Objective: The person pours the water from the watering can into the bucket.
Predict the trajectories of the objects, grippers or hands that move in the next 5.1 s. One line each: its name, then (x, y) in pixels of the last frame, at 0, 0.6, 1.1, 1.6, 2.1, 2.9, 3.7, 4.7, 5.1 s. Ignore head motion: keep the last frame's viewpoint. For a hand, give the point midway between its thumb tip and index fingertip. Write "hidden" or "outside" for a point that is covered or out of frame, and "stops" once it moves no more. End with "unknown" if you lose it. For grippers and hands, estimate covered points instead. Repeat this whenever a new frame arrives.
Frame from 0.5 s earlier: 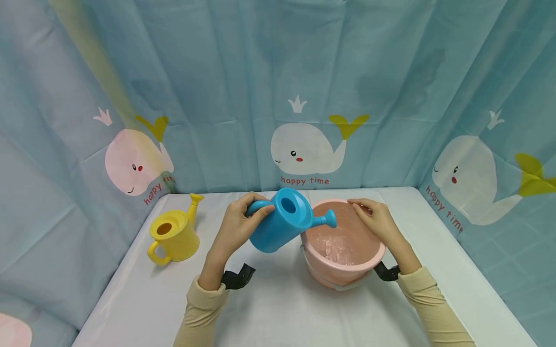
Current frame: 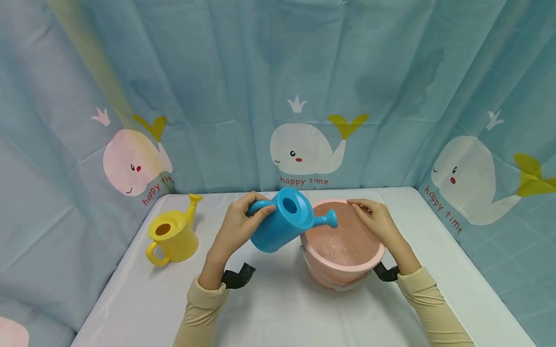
left hand: (267, 209) (265, 209) (265, 209) (265, 210) (269, 205) (269, 203) (271, 201) stops

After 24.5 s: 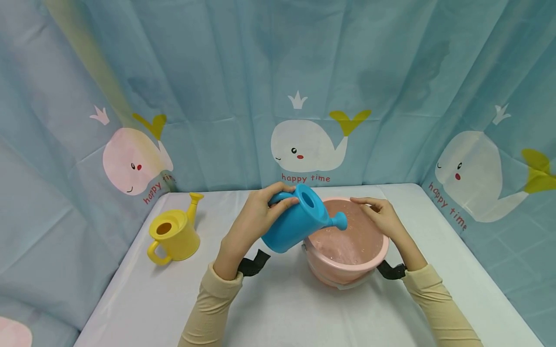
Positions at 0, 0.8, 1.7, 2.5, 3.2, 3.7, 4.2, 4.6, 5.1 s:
left hand: (291, 197) (293, 196) (294, 195) (295, 195) (298, 198) (299, 199) stops

